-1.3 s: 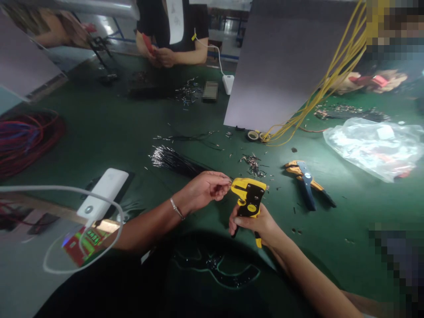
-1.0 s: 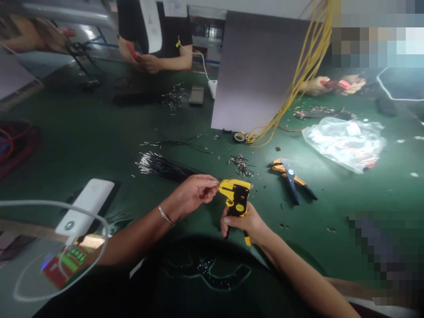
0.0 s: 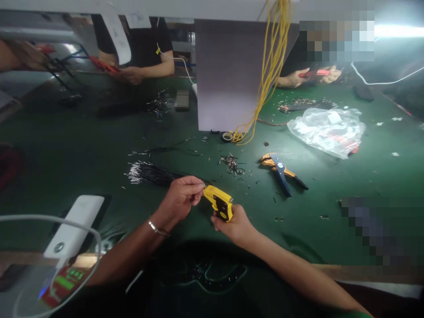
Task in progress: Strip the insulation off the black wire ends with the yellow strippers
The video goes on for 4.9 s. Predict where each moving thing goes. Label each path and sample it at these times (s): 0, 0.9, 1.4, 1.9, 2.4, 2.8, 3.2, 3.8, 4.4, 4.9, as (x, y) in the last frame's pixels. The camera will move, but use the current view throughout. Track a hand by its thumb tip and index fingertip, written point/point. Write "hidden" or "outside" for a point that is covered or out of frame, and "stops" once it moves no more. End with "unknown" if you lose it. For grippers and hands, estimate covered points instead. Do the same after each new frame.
yellow and black wire strippers: (221, 205) (224, 199) (226, 197) (229, 197) (227, 199) (228, 201) (228, 197) stops

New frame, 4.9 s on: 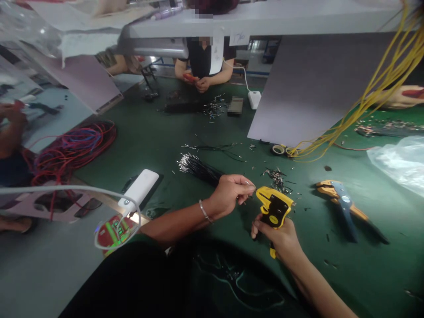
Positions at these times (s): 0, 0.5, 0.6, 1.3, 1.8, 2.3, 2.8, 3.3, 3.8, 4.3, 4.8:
thin black wire: (254, 188) (254, 189) (252, 188) (246, 183) stops
left hand: (256, 189)/(253, 191) (255, 189)/(252, 191) (252, 186)/(249, 188) (248, 182)/(245, 184) stops

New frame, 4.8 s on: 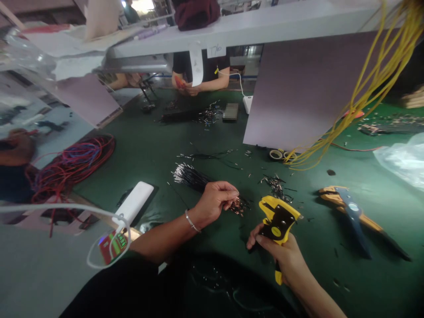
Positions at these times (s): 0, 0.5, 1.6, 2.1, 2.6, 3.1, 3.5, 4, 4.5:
yellow and black wire strippers: (278, 223) (278, 223) (265, 225) stops
thin black wire: (238, 193) (238, 193) (242, 199) stops
left hand: (240, 194)/(237, 195) (239, 194)/(236, 194) (243, 199)/(241, 201) (246, 199)/(242, 204) (245, 199)/(240, 204) (244, 198)/(241, 203) (244, 199)/(241, 203) (243, 200)/(243, 204) (243, 198)/(240, 202)
right hand: (255, 233)/(255, 234) (255, 233)/(255, 234) (248, 247)/(246, 239) (246, 246)/(246, 240) (245, 244)/(246, 241) (243, 240)/(248, 241) (242, 238)/(247, 242) (243, 238)/(248, 240) (244, 241)/(248, 242)

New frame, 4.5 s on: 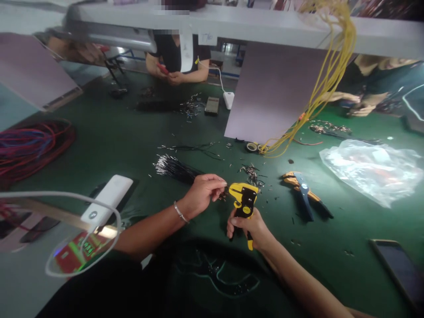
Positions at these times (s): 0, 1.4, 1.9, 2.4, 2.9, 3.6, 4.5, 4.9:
yellow and black wire strippers: (244, 203) (259, 198) (270, 188) (268, 190) (259, 195) (257, 195) (246, 198) (245, 198)
thin black wire: (226, 185) (219, 177) (231, 187) (235, 199) (233, 203) (232, 205) (222, 182) (221, 182)
left hand: (226, 183)/(223, 187) (219, 175)/(219, 177) (232, 186)/(231, 186) (235, 199)/(237, 198) (232, 204)/(235, 207) (232, 208)/(234, 210) (222, 182)/(222, 183) (221, 181)/(220, 184)
right hand: (228, 220)/(230, 220) (245, 209)/(247, 203) (247, 195)/(247, 194) (240, 201)/(243, 195) (237, 206)/(239, 202) (236, 206)/(237, 203) (233, 221)/(229, 213) (232, 220)/(229, 213)

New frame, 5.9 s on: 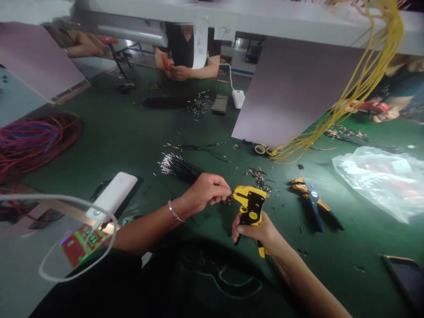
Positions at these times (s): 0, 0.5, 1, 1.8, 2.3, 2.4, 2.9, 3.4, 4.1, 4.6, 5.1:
right hand: (235, 228)/(236, 225) (231, 225)/(236, 226) (232, 223)/(236, 224) (232, 222)/(236, 224) (234, 223)/(236, 224) (234, 222)/(237, 222) (234, 221)/(237, 222) (234, 222)/(237, 222) (239, 225)/(241, 227) (237, 219)/(239, 222) (240, 217)/(242, 219)

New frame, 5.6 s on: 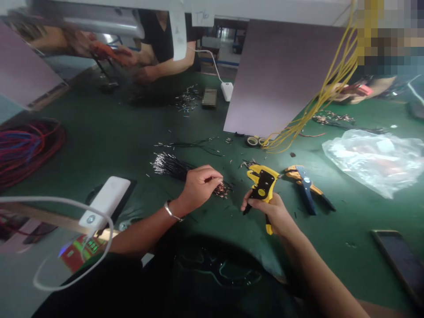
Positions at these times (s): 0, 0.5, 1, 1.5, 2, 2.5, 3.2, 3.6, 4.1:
yellow and black wire strippers: (262, 186) (272, 188) (270, 193) (267, 192) (264, 192) (268, 185) (231, 217) (235, 221) (235, 221)
thin black wire: (221, 180) (231, 191) (236, 199) (237, 201) (239, 203) (227, 186) (224, 181) (231, 189) (232, 194)
left hand: (220, 177)/(223, 182) (230, 189)/(233, 193) (234, 199)/(236, 201) (236, 201)/(235, 201) (237, 202)/(240, 202) (229, 184)/(226, 187) (226, 180)/(225, 182) (230, 189)/(230, 191) (229, 194)/(231, 195)
right hand: (246, 201)/(246, 199) (248, 201)/(249, 196) (247, 206)/(246, 202) (247, 208)/(244, 205) (245, 208)/(244, 205) (258, 193)/(261, 194) (233, 221)/(237, 214) (234, 192)/(228, 190) (235, 196)/(231, 200)

